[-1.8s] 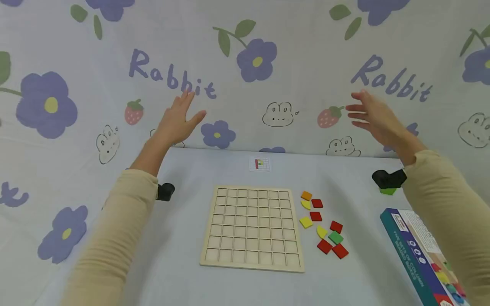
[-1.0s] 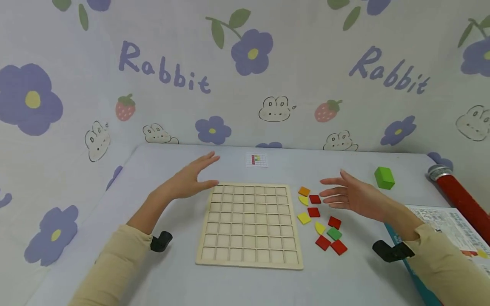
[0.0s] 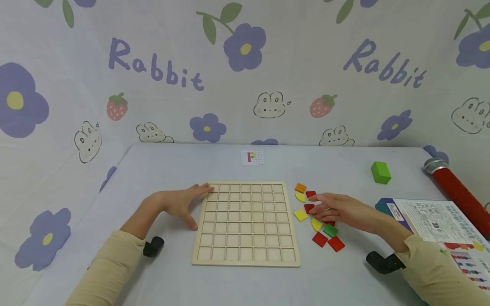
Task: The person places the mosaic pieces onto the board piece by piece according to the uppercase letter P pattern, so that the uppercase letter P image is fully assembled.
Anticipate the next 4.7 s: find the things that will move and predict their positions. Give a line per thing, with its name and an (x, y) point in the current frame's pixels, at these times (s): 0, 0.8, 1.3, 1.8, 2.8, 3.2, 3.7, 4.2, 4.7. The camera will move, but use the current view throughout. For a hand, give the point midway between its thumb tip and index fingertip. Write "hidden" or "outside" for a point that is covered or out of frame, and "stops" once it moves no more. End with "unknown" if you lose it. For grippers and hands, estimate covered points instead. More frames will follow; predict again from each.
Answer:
yellow quarter-circle tile: (316, 224) (316, 224) (317, 220) (317, 209) (293, 190) (277, 186) (266, 190) (263, 193) (263, 195)
left hand: (214, 203) (224, 200) (230, 202) unknown
right hand: (311, 196) (307, 212) (307, 212) (311, 205) (292, 186) (278, 183) (268, 185) (265, 188) (267, 182)

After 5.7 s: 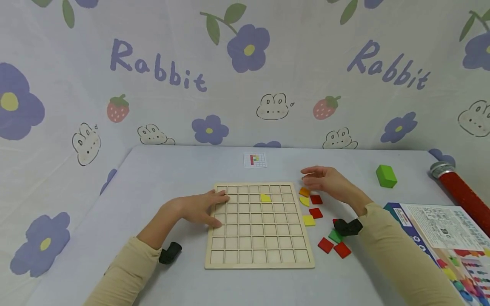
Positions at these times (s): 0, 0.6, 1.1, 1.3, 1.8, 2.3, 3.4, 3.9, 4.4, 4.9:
orange square tile: (305, 192) (304, 191) (308, 184) (305, 182) (284, 185) (267, 190) (255, 197) stops
right hand: (301, 175) (300, 185) (305, 182) (303, 178) (285, 180) (269, 185) (259, 190) (259, 186) (260, 183) (282, 174)

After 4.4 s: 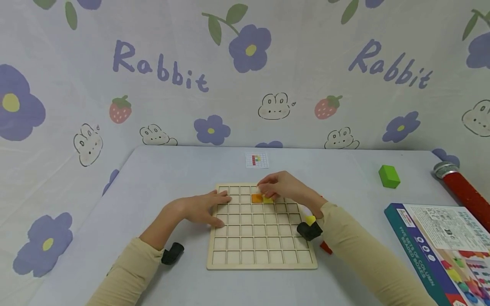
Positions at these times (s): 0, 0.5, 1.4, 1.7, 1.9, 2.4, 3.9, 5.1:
red square tile: (318, 213) (318, 213) (318, 213) (318, 213) (318, 213) (317, 211) (290, 192) (249, 198)
right hand: (262, 183) (284, 174) (308, 190) (309, 196) (308, 201) (309, 202) (289, 187) (254, 188)

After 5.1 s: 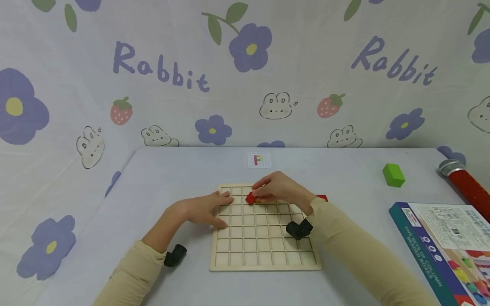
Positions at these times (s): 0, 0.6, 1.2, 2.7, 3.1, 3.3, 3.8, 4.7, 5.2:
red square tile: (347, 224) (347, 224) (347, 224) (347, 224) (347, 224) (347, 224) (349, 224) (340, 211) (316, 205)
right hand: (256, 188) (254, 190) (251, 192) (312, 186) (328, 199) (331, 205) (335, 215) (329, 202) (312, 197)

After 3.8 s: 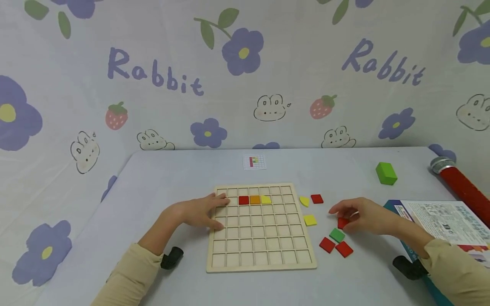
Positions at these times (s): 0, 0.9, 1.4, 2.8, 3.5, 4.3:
red square tile: (343, 223) (334, 210) (311, 205) (248, 209) stops
right hand: (329, 215) (324, 202) (307, 197) (251, 201) (250, 199) (300, 195)

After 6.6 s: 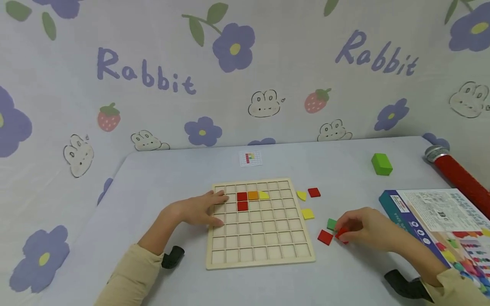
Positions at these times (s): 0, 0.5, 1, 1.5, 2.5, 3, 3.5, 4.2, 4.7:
red square tile: (342, 234) (325, 219) (290, 212) (261, 210) (243, 217) stops
right hand: (331, 227) (318, 212) (288, 205) (262, 203) (248, 204) (276, 195) (299, 206) (313, 226) (312, 225)

